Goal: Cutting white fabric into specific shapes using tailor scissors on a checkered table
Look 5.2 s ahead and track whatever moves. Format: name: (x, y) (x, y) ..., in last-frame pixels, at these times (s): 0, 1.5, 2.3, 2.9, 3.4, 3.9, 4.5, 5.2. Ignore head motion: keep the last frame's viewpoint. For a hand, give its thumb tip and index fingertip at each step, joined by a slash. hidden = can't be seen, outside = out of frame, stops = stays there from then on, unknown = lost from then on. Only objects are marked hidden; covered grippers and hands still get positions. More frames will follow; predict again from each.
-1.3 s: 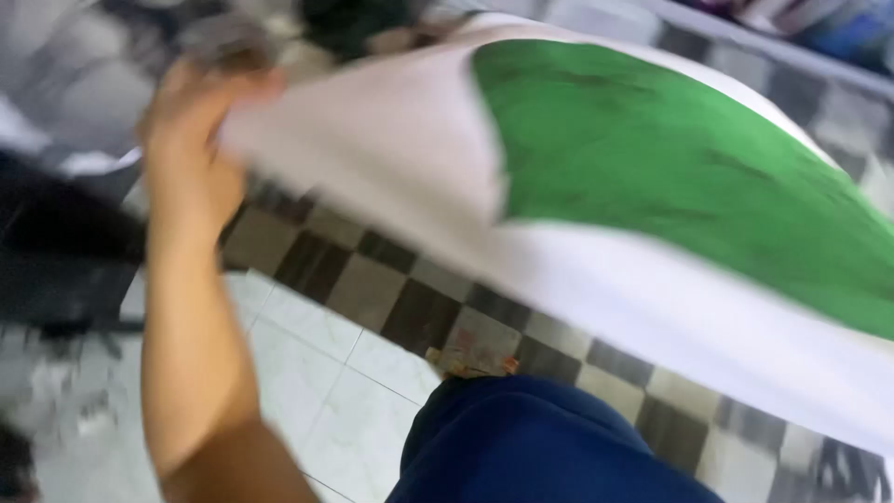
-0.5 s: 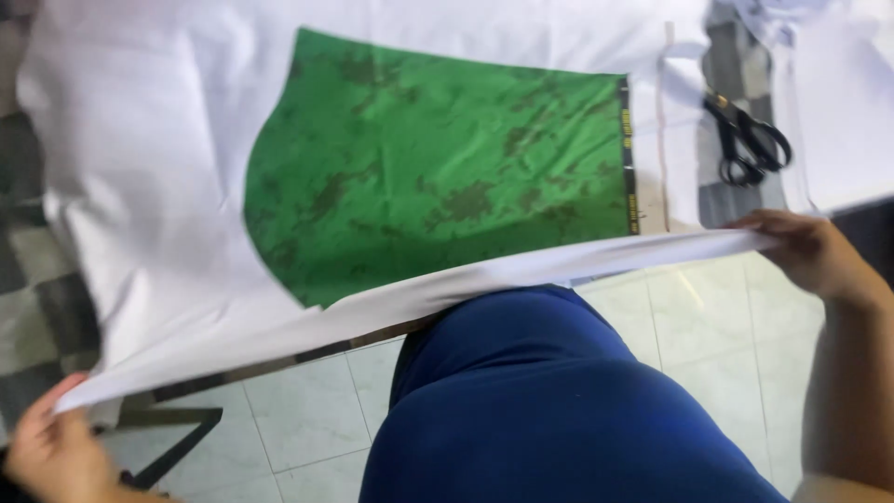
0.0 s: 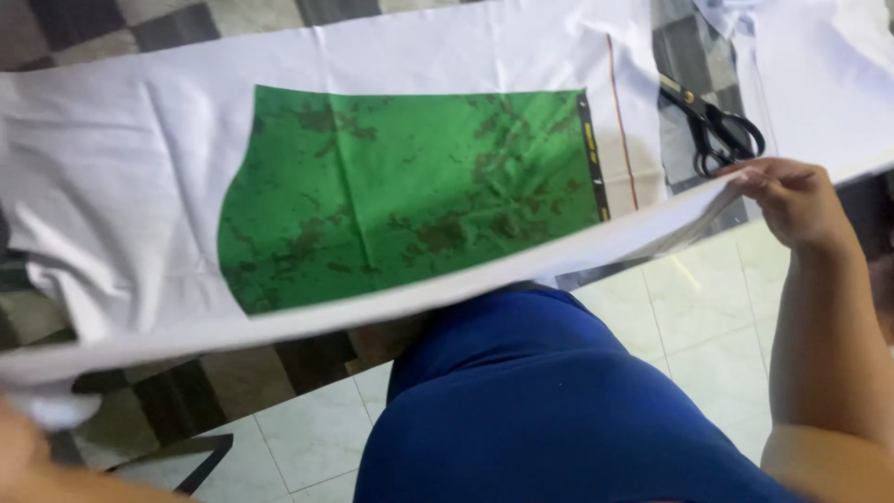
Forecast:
white fabric with green printed panel: (363, 189) (372, 162) (372, 162) (357, 172) (355, 166) (355, 157) (360, 137) (372, 135)
right hand: (739, 175)/(730, 184) (640, 22)/(643, 21) outside outside outside outside (623, 195)/(621, 161) (719, 130)/(707, 120)

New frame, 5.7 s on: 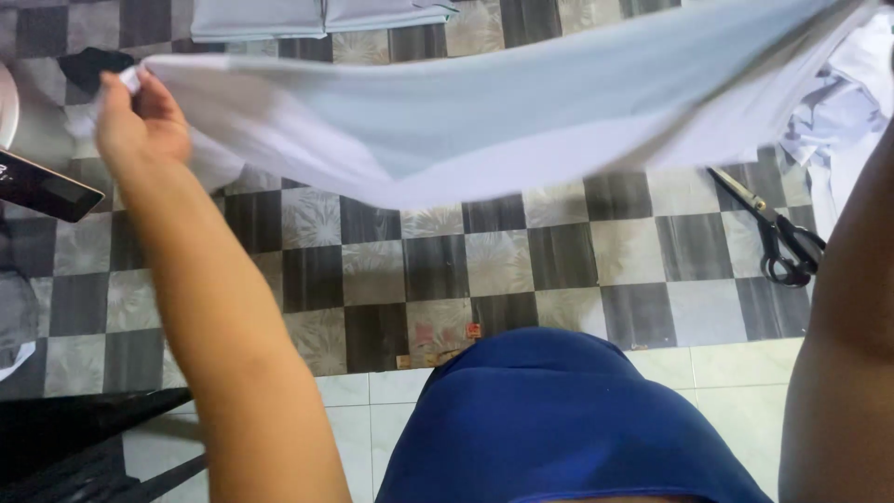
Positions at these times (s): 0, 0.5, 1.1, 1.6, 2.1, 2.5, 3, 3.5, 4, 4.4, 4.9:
white fabric with green printed panel: (475, 119) (418, 123) (455, 191) (449, 205) (437, 206) (436, 212) (429, 212) (433, 216) (427, 221) (429, 214) (441, 228)
left hand: (106, 71)/(129, 74) (106, 192)/(117, 184) (219, 279)/(170, 283) (211, 296)/(197, 284) (253, 227)/(242, 206) (232, 289)/(226, 276) (169, 300)/(169, 284) (170, 299)/(162, 286) (153, 297)/(152, 290) (207, 215)/(196, 187) (307, 145)/(312, 129)

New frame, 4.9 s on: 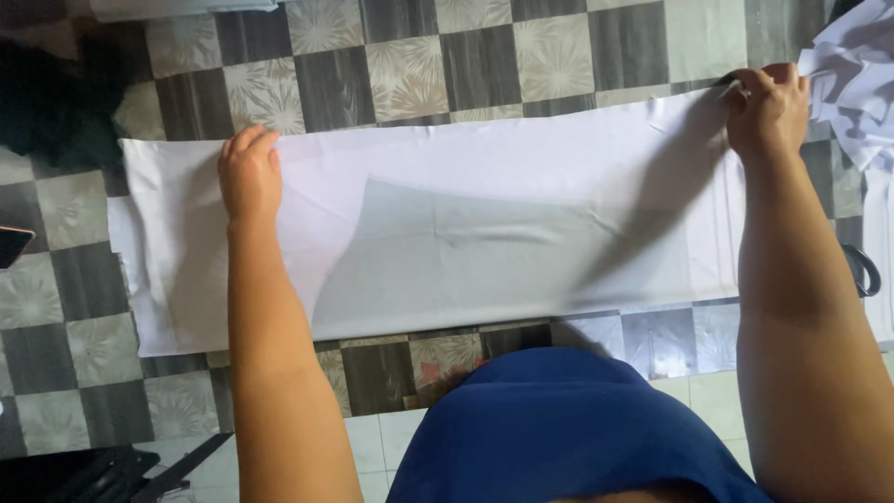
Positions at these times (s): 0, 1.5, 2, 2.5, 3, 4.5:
left hand: (272, 153)/(276, 133) (271, 162)/(274, 161) (284, 166)/(284, 164) (278, 158)/(278, 157) (283, 152)/(287, 152) (232, 320)/(189, 318)
right hand: (734, 93)/(737, 73) (746, 82)/(743, 82) (741, 85)/(735, 85) (748, 78)/(748, 76) (753, 79)/(752, 76) (693, 254)/(720, 220)

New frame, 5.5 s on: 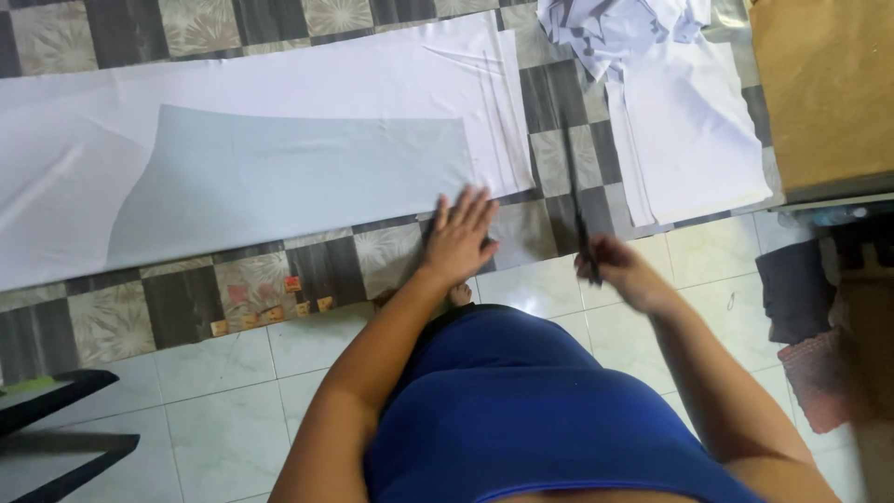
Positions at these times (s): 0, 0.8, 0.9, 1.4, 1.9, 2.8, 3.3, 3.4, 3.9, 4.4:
black tailor scissors: (580, 217) (510, 269) (512, 272) (499, 258) (499, 255) (492, 232) (490, 223) (489, 222) (490, 214) (488, 197)
left hand: (498, 246)/(497, 201) (455, 206)/(455, 193) (455, 202)/(455, 195) (459, 198)/(455, 198) stops
right hand: (589, 271)/(581, 248) (515, 295)/(510, 305) (516, 300)/(513, 312) (492, 283)/(490, 292) (490, 282)/(494, 292) (486, 252)/(490, 267) (480, 242)/(486, 261) (476, 244)/(484, 260) (484, 232)/(486, 248) (477, 216)/(482, 227)

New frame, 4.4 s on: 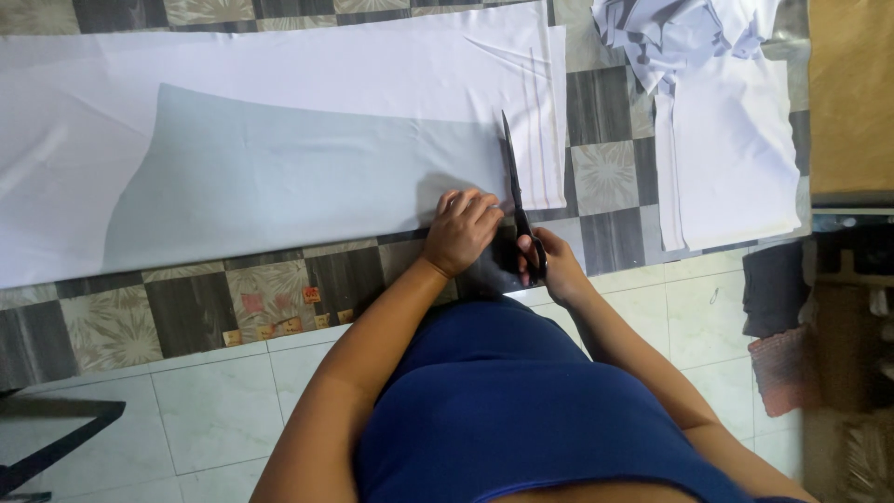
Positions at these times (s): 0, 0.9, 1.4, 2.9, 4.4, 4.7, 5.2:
black tailor scissors: (518, 207) (512, 172) (511, 134) (660, 176) (583, 143) (617, 176) (597, 215)
white fabric offcut strip: hidden hidden hidden (568, 79) outside outside outside
left hand: (500, 216)/(495, 217) (499, 212)/(494, 216) (500, 212)/(495, 212) (596, 150)/(594, 145) outside outside (488, 201)/(520, 178)
right hand: (515, 237)/(516, 246) (506, 203)/(512, 214) (507, 157)/(510, 179) (627, 221)/(639, 211) (582, 184)/(590, 174) (613, 223)/(627, 220) (611, 250)/(608, 237)

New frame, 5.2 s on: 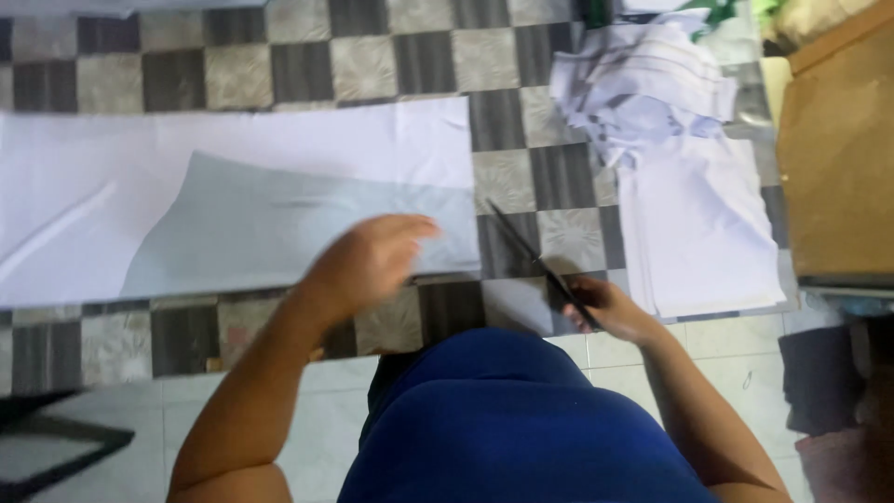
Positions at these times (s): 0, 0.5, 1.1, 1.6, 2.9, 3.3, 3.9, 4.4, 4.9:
black tailor scissors: (550, 275) (459, 242) (255, 344) (172, 385) (87, 367) (103, 361) (91, 363) (65, 362) (48, 317)
left hand: (407, 251)/(436, 232) (248, 477)/(270, 468) outside (71, 315)/(67, 307) (9, 301)/(7, 298) (12, 300)/(11, 297) (12, 298)/(8, 297) (6, 297)/outside outside
right hand: (561, 309)/(564, 297) (481, 286)/(486, 272) (258, 385)/(282, 379) (167, 419)/(194, 415) (49, 399)/(83, 403) (66, 394)/(95, 399) (52, 394)/(80, 402) (31, 392)/(54, 399) (11, 343)/(33, 357)

